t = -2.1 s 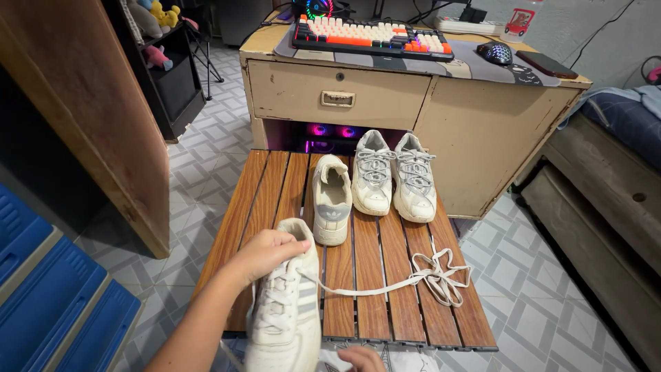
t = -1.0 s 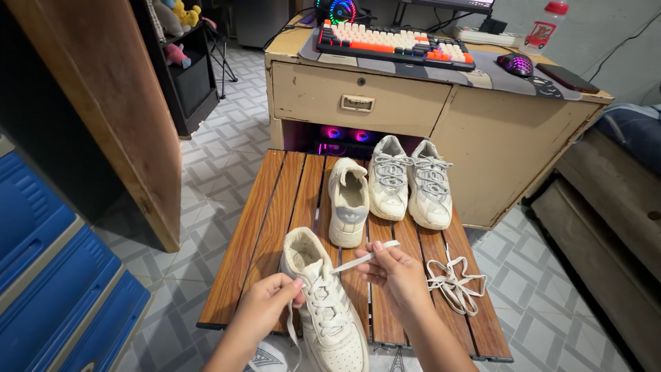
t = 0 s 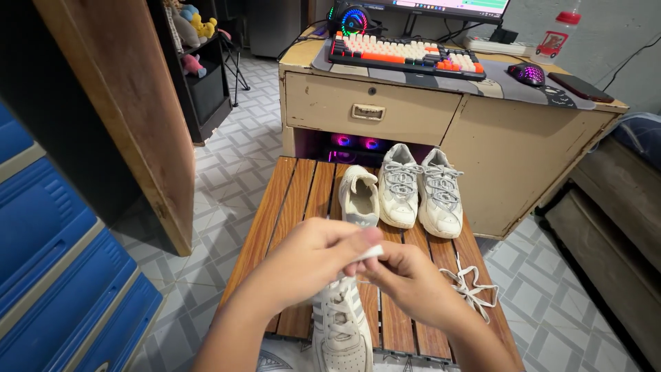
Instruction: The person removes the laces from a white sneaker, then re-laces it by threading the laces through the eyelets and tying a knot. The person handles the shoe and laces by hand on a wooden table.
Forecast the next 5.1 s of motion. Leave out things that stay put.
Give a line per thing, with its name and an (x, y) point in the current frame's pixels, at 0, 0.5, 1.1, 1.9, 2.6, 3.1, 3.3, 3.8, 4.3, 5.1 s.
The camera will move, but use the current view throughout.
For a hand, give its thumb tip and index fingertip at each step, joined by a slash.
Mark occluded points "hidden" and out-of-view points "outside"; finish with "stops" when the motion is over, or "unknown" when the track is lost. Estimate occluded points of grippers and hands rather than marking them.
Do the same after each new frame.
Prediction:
white flat shoelace: (356, 260) (347, 273) (338, 275) (337, 285) (340, 279) (347, 267) (353, 269) (345, 273) (335, 278) (332, 284)
left hand: (373, 235)/(371, 268) (339, 256)/(353, 250) (265, 281)/(267, 275) (307, 284)/(304, 285) (322, 250)/(333, 258) (342, 270)/(341, 261) (349, 275)/(345, 262) (343, 278)/(341, 260) (332, 273)/(338, 258) (271, 293)/(272, 292)
right hand: (363, 262)/(350, 269) (373, 271)/(360, 267) (410, 268)/(407, 256) (361, 285)/(364, 287) (381, 239)/(365, 243) (358, 256)/(351, 246) (360, 253)/(351, 253) (350, 263)/(337, 267) (348, 274)/(343, 262) (389, 274)/(394, 275)

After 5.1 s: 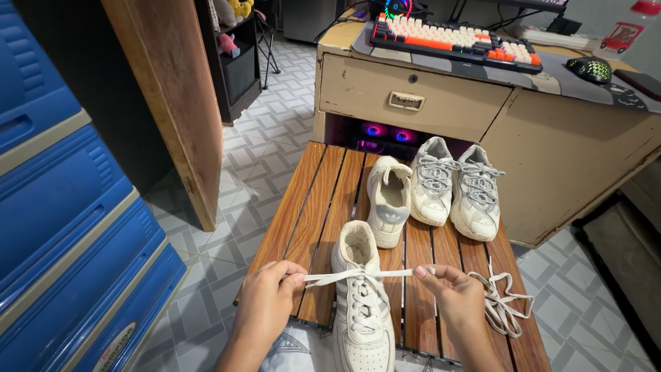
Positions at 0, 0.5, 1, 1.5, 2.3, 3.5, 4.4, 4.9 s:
white sneaker with grey stripes: (362, 300) (362, 300) (363, 301) (346, 265) (348, 249) (340, 153) (339, 182) (339, 182)
white sneaker with grey stripes: (389, 202) (389, 202) (389, 202) (389, 202) (389, 202) (403, 180) (391, 252) (390, 313)
white flat shoelace: (360, 274) (360, 273) (369, 282) (323, 247) (331, 231) (346, 146) (348, 162) (348, 162)
left hand: (298, 275)/(299, 275) (320, 261)/(316, 252) (369, 261)/(355, 262) (313, 228)/(312, 236) (311, 236)/(317, 226) (345, 129)/(343, 130) (391, 253)/(374, 226) (385, 274)/(394, 273)
right hand: (419, 271)/(422, 272) (420, 280)/(418, 273) (412, 295)/(402, 295) (401, 275)/(410, 253) (418, 229)/(428, 227) (389, 227)/(397, 197) (369, 300)/(372, 263) (404, 326)/(409, 302)

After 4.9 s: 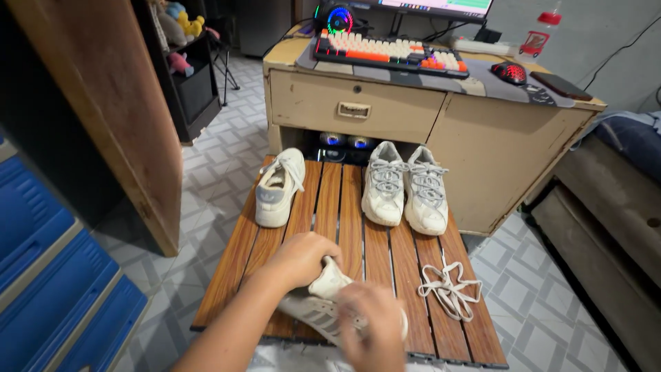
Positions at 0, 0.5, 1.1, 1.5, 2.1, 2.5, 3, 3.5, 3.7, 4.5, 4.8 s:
white flat shoelace: (449, 289) (449, 289) (449, 289) (449, 289) (440, 282) (427, 287) (426, 287) (425, 278) (427, 278) (425, 283) (421, 298)
left hand: (327, 269)/(335, 267) (345, 267)/(322, 270) (333, 272)/(328, 261) (341, 261)/(325, 265) (338, 256)/(328, 260) (334, 254)/(323, 260) (239, 269)/(210, 260) (250, 287)/(204, 269) (250, 290)/(203, 271) (273, 277)/(265, 264) (388, 334)/(385, 302)
right hand: (343, 315)/(344, 291) (357, 311)/(371, 295) (369, 304)/(373, 294) (365, 305)/(372, 293) (427, 297)/(439, 285) (438, 296)/(437, 297) (431, 298)/(432, 295) (439, 285)/(436, 280) (442, 287)/(440, 281) (441, 300)/(446, 301) (422, 330)/(422, 328)

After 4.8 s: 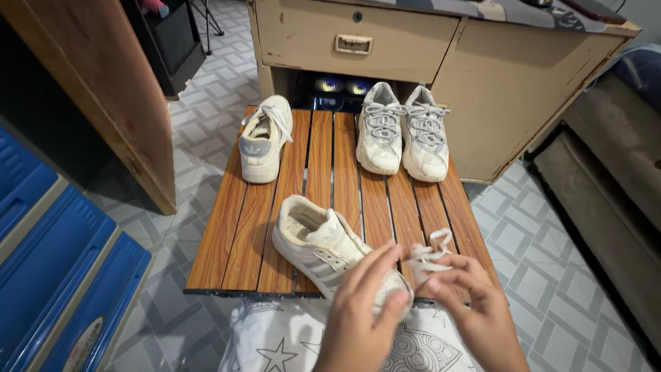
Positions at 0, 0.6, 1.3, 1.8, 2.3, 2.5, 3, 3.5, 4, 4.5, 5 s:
white sneaker with grey stripes: (330, 254) (330, 254) (330, 254) (330, 254) (330, 254) (330, 254) (343, 273) (340, 264) stops
white flat shoelace: (431, 256) (402, 284) (373, 281) (417, 297) (403, 285) (395, 282) (403, 269) (415, 303) (424, 283) (410, 284) (418, 292)
left hand: (399, 296)/(395, 264) (276, 279)/(291, 294) (331, 295)/(341, 272) (340, 327)/(339, 326) (357, 312)/(348, 282) (355, 311)/(345, 280) (350, 319)/(345, 281) (328, 290)/(328, 274) (363, 316)/(374, 304) (287, 303)/(297, 287) (342, 322)/(344, 299)
right hand: (433, 289)/(432, 287) (506, 266)/(491, 290) (419, 297)/(405, 284) (490, 269)/(470, 274) (381, 301)/(376, 277) (366, 307)/(366, 272) (400, 278)/(396, 280) (415, 270)/(416, 277) (378, 333)/(372, 298) (496, 278)/(488, 277) (374, 337)/(368, 299)

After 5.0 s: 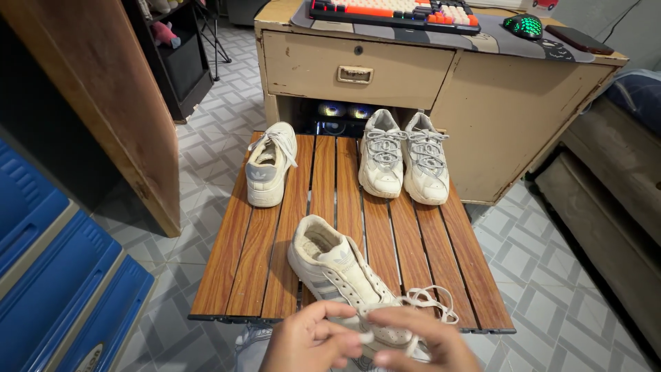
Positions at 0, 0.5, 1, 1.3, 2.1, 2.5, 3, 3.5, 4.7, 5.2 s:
white sneaker with grey stripes: (343, 277) (343, 277) (343, 277) (343, 277) (344, 279) (345, 282) (347, 282) (350, 281) (349, 289) (359, 290)
white flat shoelace: (423, 308) (427, 308) (419, 303) (419, 300) (414, 297) (416, 302) (424, 300) (422, 303) (359, 280) (374, 288)
left hand: (350, 338)/(352, 315) (370, 347)/(370, 331) (364, 330)/(366, 326) (370, 320)/(370, 307) (376, 299)/(376, 288) (381, 300)/(376, 294) (378, 297)/(374, 292) (374, 295)/(370, 293) (295, 221)/(270, 198) (363, 277)/(356, 276)
right hand: (382, 354)/(375, 315) (384, 354)/(381, 343) (409, 305)/(409, 301) (398, 293)/(408, 296) (390, 294)/(394, 294) (390, 305)/(392, 294) (389, 308)/(390, 293) (387, 309)/(401, 284) (380, 308)/(393, 286) (379, 308)/(394, 284)

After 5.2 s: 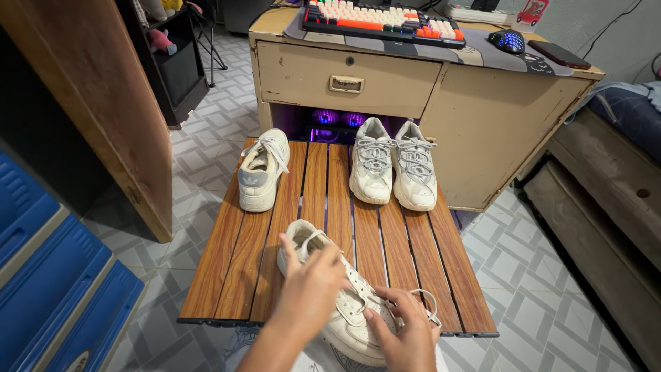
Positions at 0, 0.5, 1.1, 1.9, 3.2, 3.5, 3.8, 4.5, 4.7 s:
white sneaker with grey stripes: (339, 292) (337, 293) (330, 283) (330, 283) (330, 283) (325, 281) stops
white flat shoelace: (356, 291) (325, 253) (397, 296) (419, 294) (373, 314) (374, 308) (376, 304) (383, 302) (386, 301)
left hand: (346, 281)/(339, 280) (256, 170)/(249, 172) (375, 285)/(371, 286) (289, 301)/(298, 312) (363, 346)/(361, 334) (341, 318)/(347, 304) (338, 309)/(340, 300) (338, 307)/(341, 301) (344, 312)/(345, 303)
right hand: (362, 312)/(377, 288) (363, 314)/(376, 291) (440, 308)/(430, 321) (600, 272)/(569, 256) (382, 339)/(378, 327) (374, 319)/(376, 317) (360, 317)/(366, 312) (355, 325)/(366, 321) (356, 322)/(370, 322)

